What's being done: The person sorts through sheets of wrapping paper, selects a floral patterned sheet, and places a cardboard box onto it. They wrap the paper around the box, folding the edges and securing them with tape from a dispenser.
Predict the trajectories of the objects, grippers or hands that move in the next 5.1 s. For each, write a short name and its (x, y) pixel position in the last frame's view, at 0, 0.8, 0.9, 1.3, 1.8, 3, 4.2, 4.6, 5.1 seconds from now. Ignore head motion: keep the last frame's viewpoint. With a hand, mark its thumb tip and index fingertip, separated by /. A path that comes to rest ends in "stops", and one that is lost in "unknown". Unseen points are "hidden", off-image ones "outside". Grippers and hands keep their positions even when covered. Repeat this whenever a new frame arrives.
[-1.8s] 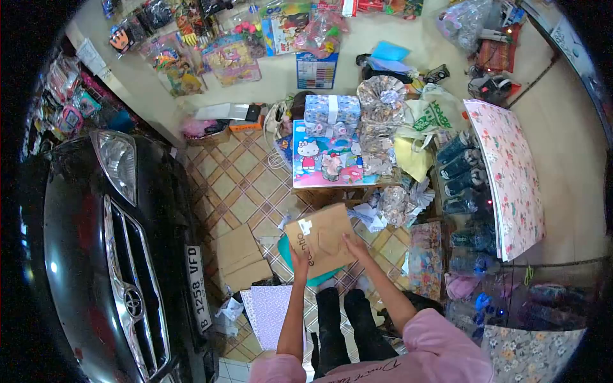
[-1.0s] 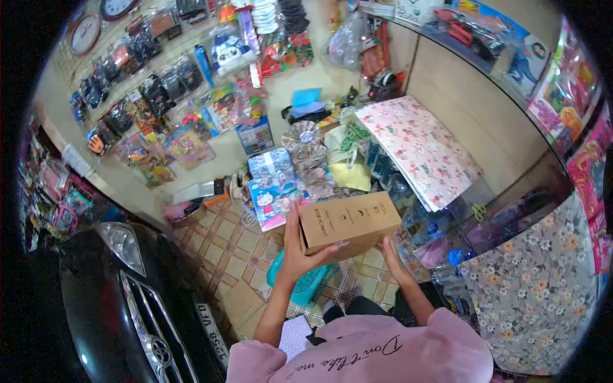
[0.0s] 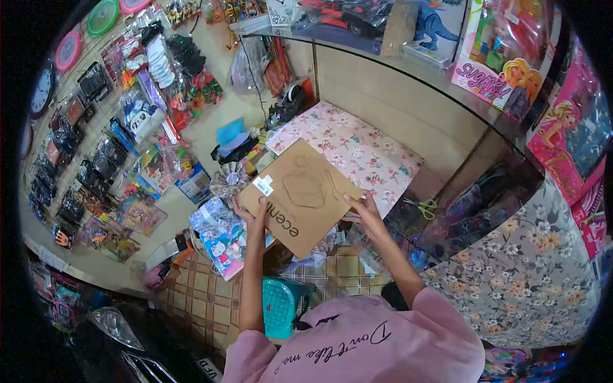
brown cardboard box: (300, 196) (266, 194) (267, 195) (275, 192) (318, 158) hidden (328, 157) hidden hidden
pink floral wrapping paper sheet: (352, 151) (352, 151) (347, 160) (343, 163) (354, 136) (339, 145) (343, 140) (343, 149) (346, 149)
left hand: (262, 198)/(236, 197) (244, 217)/(237, 210) (243, 218)/(237, 212) (247, 216)/(247, 209) (298, 166)/(279, 169) (315, 176)/(313, 167) (321, 160)/(318, 143) (322, 165)/(323, 154) (334, 175)/(338, 165)
right hand: (347, 197)/(352, 191) (360, 223)/(353, 195) (361, 219)/(355, 194) (378, 164)/(379, 162) (391, 131)/(391, 126) (332, 161)/(335, 136) (337, 140)/(338, 135) (343, 162)/(357, 137) (347, 168)/(359, 148)

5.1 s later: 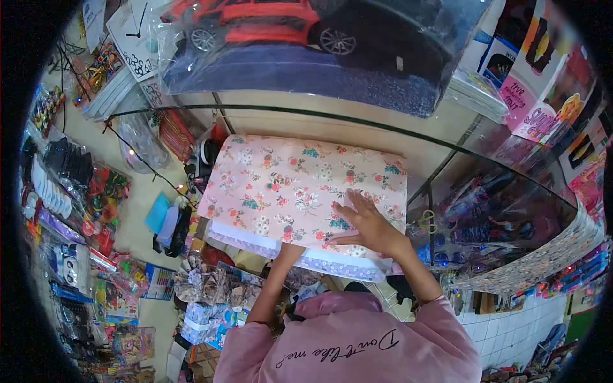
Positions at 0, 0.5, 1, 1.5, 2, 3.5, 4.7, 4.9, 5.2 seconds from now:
pink floral wrapping paper sheet: (305, 194) (316, 201) (325, 201) (330, 202) (329, 202) (319, 204) (316, 200) stops
left hand: (310, 235)/(307, 220) (308, 229)/(306, 218) (323, 227)/(300, 202) (329, 233)/(313, 210) (323, 230)/(301, 209) (324, 242)/(336, 228) (336, 233)/(337, 198) stops
right hand: (337, 240)/(336, 205) (362, 257)/(349, 215) (386, 198)/(386, 196) (388, 208)/(388, 204) (391, 212)/(389, 211) (367, 259)/(361, 246) (361, 230)/(367, 197) (381, 193)/(402, 202) (349, 233)/(355, 204)

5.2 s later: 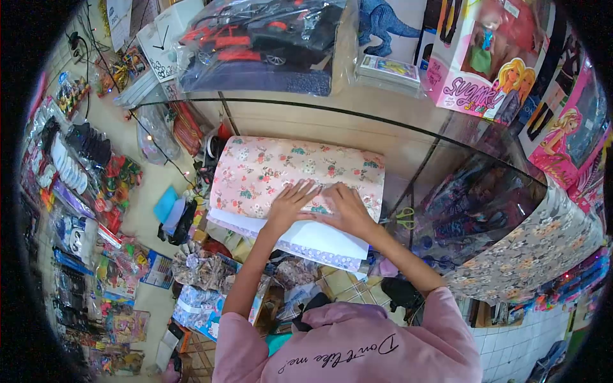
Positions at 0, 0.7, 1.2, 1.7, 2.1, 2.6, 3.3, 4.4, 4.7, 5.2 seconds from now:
pink floral wrapping paper sheet: (298, 187) (299, 190) (298, 186) (294, 184) (295, 183) (296, 182) (292, 180) (293, 176) stops
left hand: (315, 220)/(317, 188) (310, 219)/(312, 190) (296, 218)/(298, 186) (261, 210)/(253, 171) (304, 214)/(313, 188) (304, 215)/(317, 196) (296, 215)/(309, 205) (262, 213)/(270, 206) (254, 213)/(251, 209) (256, 202)/(249, 191)
right hand: (323, 218)/(329, 192) (330, 224)/(326, 189) (332, 225)/(328, 191) (333, 226)/(327, 190) (332, 225)/(327, 191) (319, 257)/(318, 240) (327, 230)/(325, 224) (327, 221)/(330, 216) stops

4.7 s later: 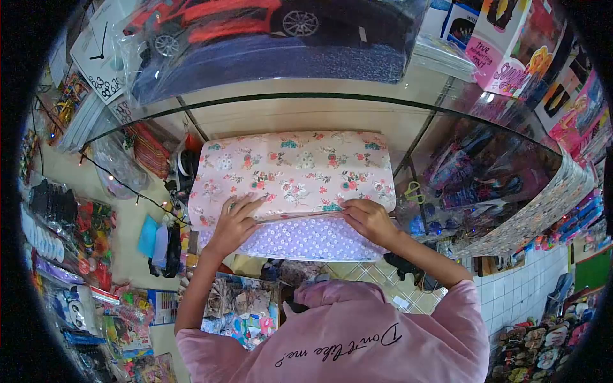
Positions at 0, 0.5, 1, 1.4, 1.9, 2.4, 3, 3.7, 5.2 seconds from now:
left hand: (258, 231)/(252, 227) (257, 218)/(245, 207) (311, 216)/(317, 200) (305, 215)/(327, 205) (302, 216)/(322, 206) (299, 224)/(313, 213) (300, 230)/(310, 221) (309, 221)/(319, 210) (287, 217)/(298, 207)
right hand: (346, 219)/(346, 212) (345, 218)/(347, 210) (347, 218)/(347, 210) (356, 222)/(344, 209) (356, 216)/(352, 210) (353, 224)/(349, 216) (355, 228)/(348, 222) (355, 221)/(351, 214) (383, 213)/(375, 204)

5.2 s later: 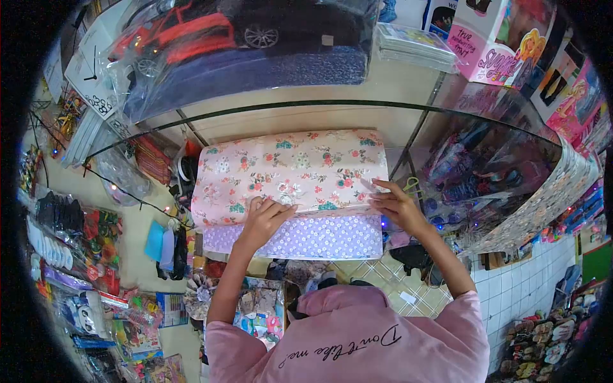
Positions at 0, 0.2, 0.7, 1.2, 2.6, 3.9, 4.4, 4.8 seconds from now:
left hand: (284, 217)/(294, 207) (285, 219)/(295, 207) (292, 224)/(296, 210) (320, 215)/(323, 175) (314, 229)/(329, 199) (298, 214)/(327, 207) (298, 217)/(318, 207) (285, 222)/(297, 210)
right hand: (379, 211)/(371, 202) (378, 214)/(373, 204) (340, 225)/(339, 217) (340, 231)/(340, 226) (340, 219)/(341, 212) (344, 215)/(333, 204) (354, 218)/(334, 208) (359, 216)/(340, 207)

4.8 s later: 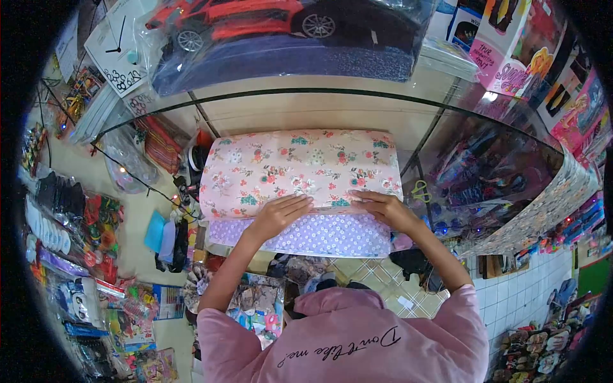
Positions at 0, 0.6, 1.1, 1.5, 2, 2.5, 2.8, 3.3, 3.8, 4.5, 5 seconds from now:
left hand: (298, 216)/(311, 205) (300, 219)/(311, 209) (304, 221)/(309, 213) (302, 224)/(308, 218) (305, 224)/(309, 218) (305, 224)/(309, 215) (305, 224)/(307, 217) (307, 218)/(309, 213) (306, 213)/(312, 208) (305, 223)/(310, 215) (307, 215)/(309, 209)
right hand: (371, 213)/(353, 204) (371, 217)/(361, 206) (355, 225)/(346, 214) (360, 229)/(349, 221) (359, 227)/(350, 222) (362, 228)/(350, 219) (362, 224)/(348, 216) (362, 221)/(352, 213) (359, 214)/(358, 206) (364, 224)/(358, 211) (366, 211)/(368, 206)

